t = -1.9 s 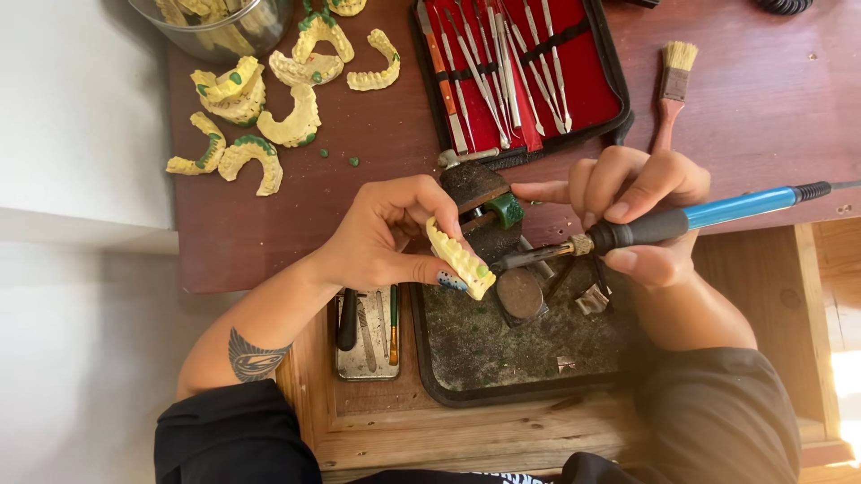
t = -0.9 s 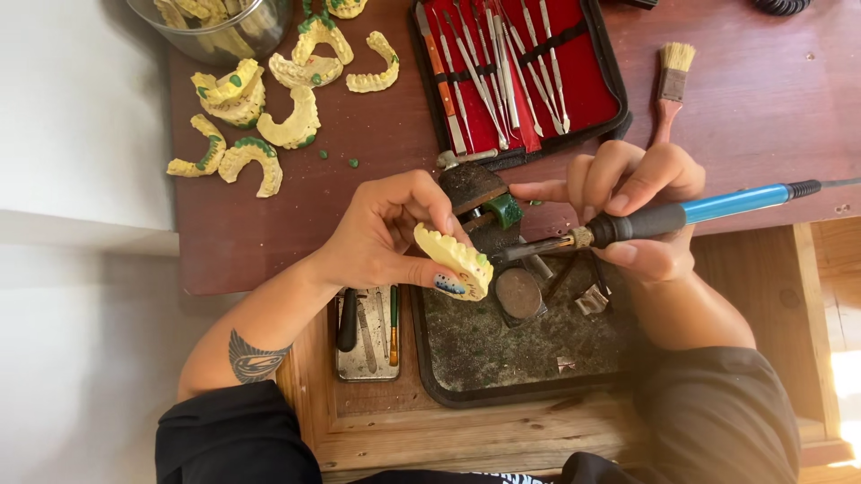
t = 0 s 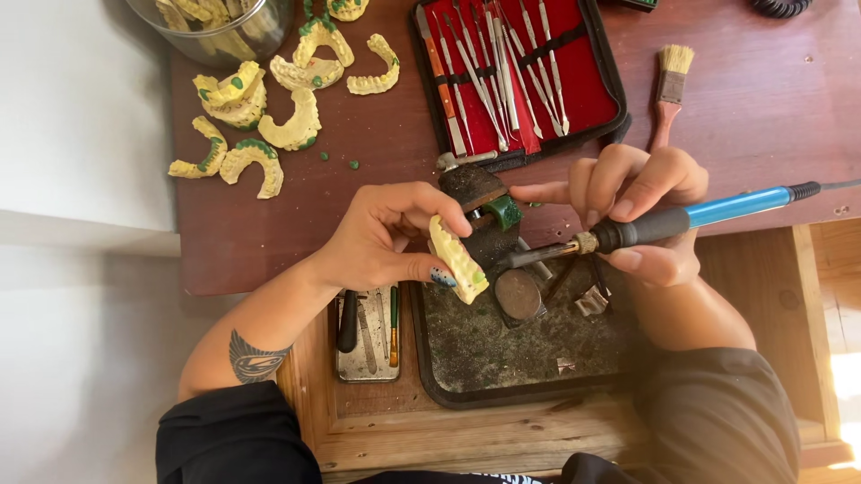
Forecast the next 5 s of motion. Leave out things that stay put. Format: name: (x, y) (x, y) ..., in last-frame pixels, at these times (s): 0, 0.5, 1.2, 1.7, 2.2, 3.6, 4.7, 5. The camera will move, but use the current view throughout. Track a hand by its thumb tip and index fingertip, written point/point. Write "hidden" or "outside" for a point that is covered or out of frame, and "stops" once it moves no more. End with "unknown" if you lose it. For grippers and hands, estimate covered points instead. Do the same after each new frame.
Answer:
left hand: (447, 275)/(466, 228) (446, 270)/(478, 209) (409, 245)/(424, 205) (397, 276)/(412, 169) (376, 268)/(412, 185) (388, 187)/(381, 132) (452, 256)/(458, 212) (444, 267)/(451, 202)
right hand: (619, 250)/(632, 218) (620, 250)/(629, 218) (649, 196)/(660, 160) (650, 193)/(663, 160) (629, 192)/(642, 164) (634, 185)/(646, 157) (625, 192)/(638, 164) (626, 192)/(638, 164)

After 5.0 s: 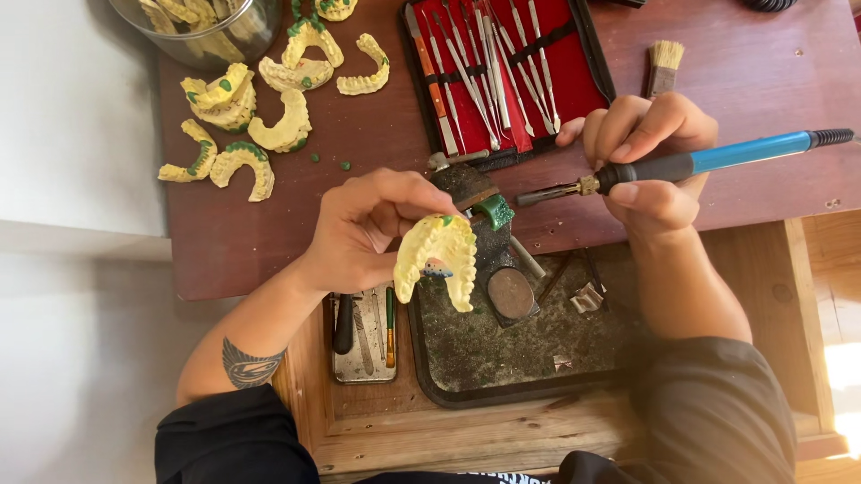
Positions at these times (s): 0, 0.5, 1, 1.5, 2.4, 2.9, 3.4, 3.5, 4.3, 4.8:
left hand: (436, 266)/(441, 201) (435, 273)/(443, 217) (437, 269)/(444, 223) (438, 275)/(443, 218) stops
right hand: (617, 188)/(629, 159) (616, 188)/(629, 160) (623, 186)/(634, 158) (606, 241)/(615, 202) (591, 250)/(609, 209) stops

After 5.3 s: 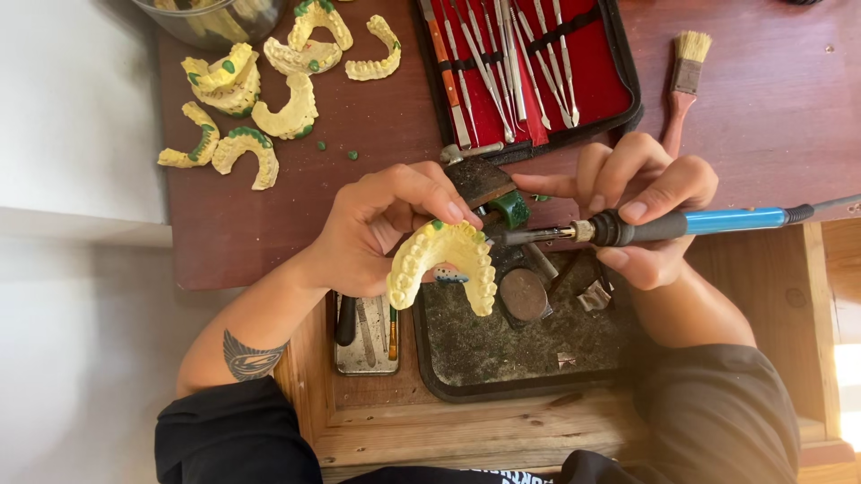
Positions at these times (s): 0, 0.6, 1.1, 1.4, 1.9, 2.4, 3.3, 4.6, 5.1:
left hand: (448, 270)/(454, 219) (450, 271)/(455, 217) (443, 264)/(467, 212) (450, 260)/(458, 202) (452, 277)/(458, 217) (448, 273)/(457, 224) (438, 253)/(465, 192) stops
right hand: (608, 254)/(640, 218) (608, 252)/(639, 217) (656, 194)/(669, 163) (640, 188)/(659, 162) (638, 190)/(657, 164) (640, 188)/(658, 162) (623, 243)/(640, 206) stops

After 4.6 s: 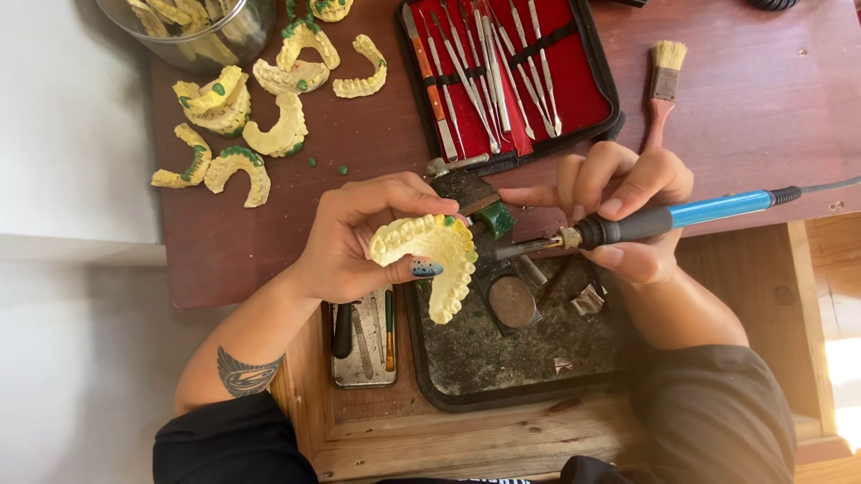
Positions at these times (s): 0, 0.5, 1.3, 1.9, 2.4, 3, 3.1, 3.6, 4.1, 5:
left hand: (428, 263)/(449, 205) (424, 263)/(448, 204) (425, 264)/(449, 205) (425, 264)/(449, 206) (433, 284)/(447, 226) (450, 291)/(442, 246) (450, 292)/(443, 251) (454, 295)/(442, 247) (468, 301)/(437, 272) (472, 296)/(448, 276)
right hand: (603, 249)/(618, 215) (600, 249)/(615, 216) (601, 251)/(619, 216) (603, 246)/(626, 208) (630, 197)/(642, 167) (619, 196)/(634, 168) (617, 197)/(635, 168) (620, 197)/(634, 170) (616, 232)/(624, 200) (598, 249)/(611, 214)

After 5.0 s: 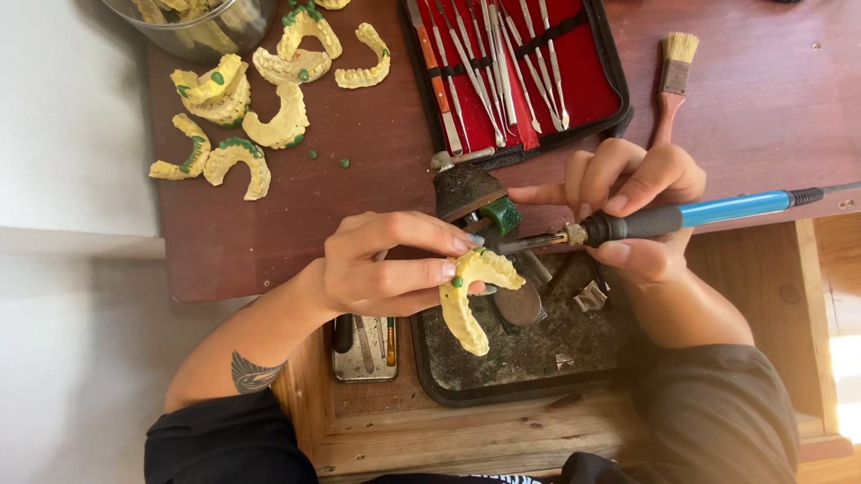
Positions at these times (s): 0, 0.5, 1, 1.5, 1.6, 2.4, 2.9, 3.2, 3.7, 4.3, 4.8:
left hand: (477, 293)/(454, 273) (480, 292)/(454, 273) (479, 294)/(456, 274) (479, 294)/(456, 274) (479, 294)/(456, 274) (479, 294)/(456, 274) (473, 293)/(456, 274) (476, 295)/(452, 272) (463, 278)/(443, 253) (465, 288)/(446, 254) (468, 285)/(441, 260)
right hand: (608, 248)/(623, 211) (607, 247)/(627, 210) (607, 245)/(625, 210) (607, 246)/(625, 209) (607, 244)/(625, 210) (607, 244)/(626, 210) (610, 242)/(627, 208) (643, 221)/(657, 187) (635, 194)/(650, 168) (633, 193)/(648, 167) (647, 202)/(657, 173)

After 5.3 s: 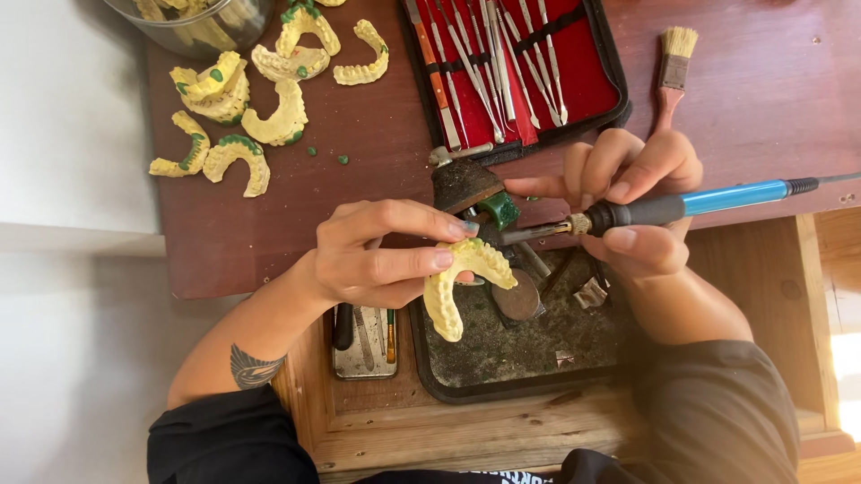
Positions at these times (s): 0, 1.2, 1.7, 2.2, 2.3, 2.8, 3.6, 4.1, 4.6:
left hand: (467, 277)/(446, 260) (470, 279)/(446, 260) (470, 279)/(446, 260) (470, 278)/(447, 262) (470, 279)/(446, 260) (470, 278)/(447, 262) (468, 287)/(440, 257) (466, 295)/(448, 244) (450, 260)/(447, 214)
right hand: (612, 231)/(625, 198) (603, 233)/(621, 199) (603, 235)/(623, 200) (605, 236)/(625, 201) (606, 235)/(628, 201) (606, 234)/(626, 199) (612, 226)/(630, 195) (662, 178)/(676, 142) (634, 188)/(649, 159)

